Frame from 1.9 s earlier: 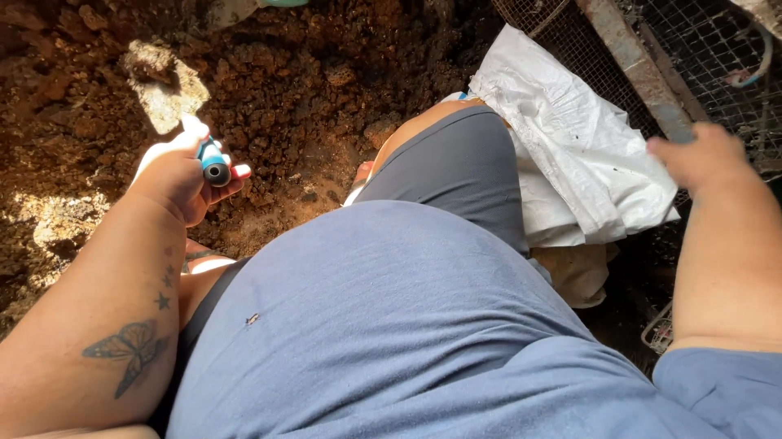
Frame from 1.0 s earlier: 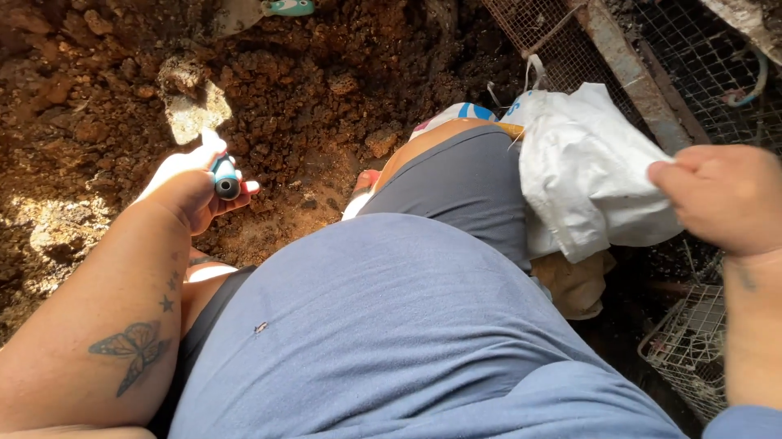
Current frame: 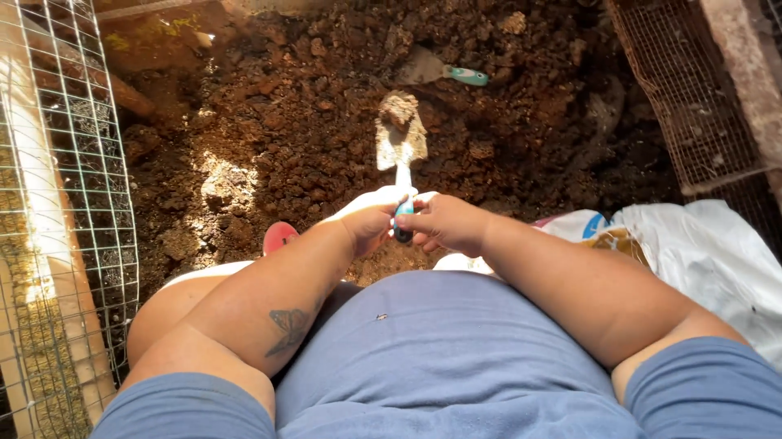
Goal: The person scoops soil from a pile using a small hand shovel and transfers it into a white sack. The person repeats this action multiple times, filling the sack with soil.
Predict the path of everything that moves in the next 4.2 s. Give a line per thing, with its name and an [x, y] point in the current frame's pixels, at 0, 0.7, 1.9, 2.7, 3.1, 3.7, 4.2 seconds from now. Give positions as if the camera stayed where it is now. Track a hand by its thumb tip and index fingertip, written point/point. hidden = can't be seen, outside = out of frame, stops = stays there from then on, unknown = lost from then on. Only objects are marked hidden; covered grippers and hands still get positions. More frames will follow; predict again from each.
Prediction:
hand shovel with blue handle: [402, 156] [411, 186] [437, 212] [429, 120] [451, 221] [474, 198] [480, 179]
left hand: [409, 201]/[416, 202] [392, 217]/[399, 196] [356, 191]/[360, 222] [362, 209]/[339, 195] [368, 224]/[349, 221] [359, 221]/[348, 214] [364, 209]/[341, 200]
right hand: [392, 220]/[405, 219] [435, 229]/[445, 227] [442, 231]/[442, 216] [445, 144]/[449, 149] [477, 237]/[489, 244] [482, 220]/[493, 228] [486, 203]/[494, 206]

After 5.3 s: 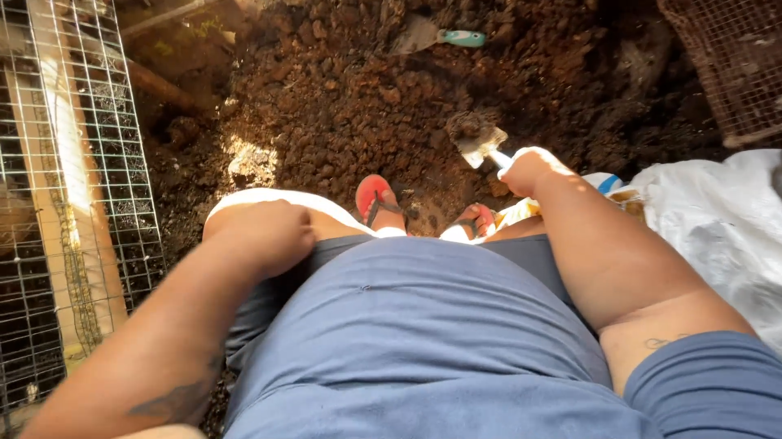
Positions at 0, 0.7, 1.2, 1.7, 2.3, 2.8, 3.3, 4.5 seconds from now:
hand shovel with blue handle: [484, 146] [485, 148] [502, 158] [492, 157] [489, 171] [497, 171] [491, 162] [551, 143]
left hand: [312, 232]/[305, 236] [277, 288]/[259, 294] [259, 192]/[249, 197] [275, 199]/[276, 196] [316, 231]/[318, 228] [290, 264]/[277, 253] [292, 264]/[268, 267] [297, 255]/[269, 268]
right hand: [501, 181]/[515, 178] [498, 177]/[518, 178] [509, 188]/[528, 182] [504, 185]/[524, 181] [495, 199]/[520, 196] [507, 189]/[505, 175] [494, 184]/[492, 190] [581, 160]/[596, 175]

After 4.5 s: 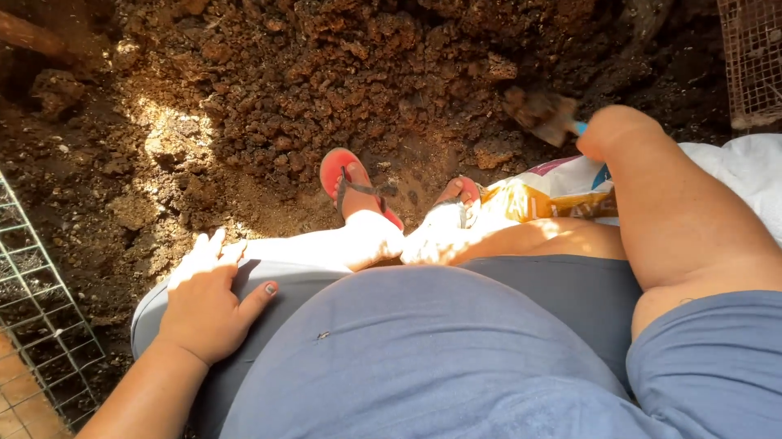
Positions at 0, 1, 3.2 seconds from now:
hand shovel with blue handle: [556, 119] [474, 123] [423, 107]
left hand: [274, 284]/[238, 300] [282, 281]/[250, 295] [354, 196]/[351, 193]
right hand: [588, 143]/[603, 161] [493, 160]/[496, 169] [430, 142]/[437, 162]

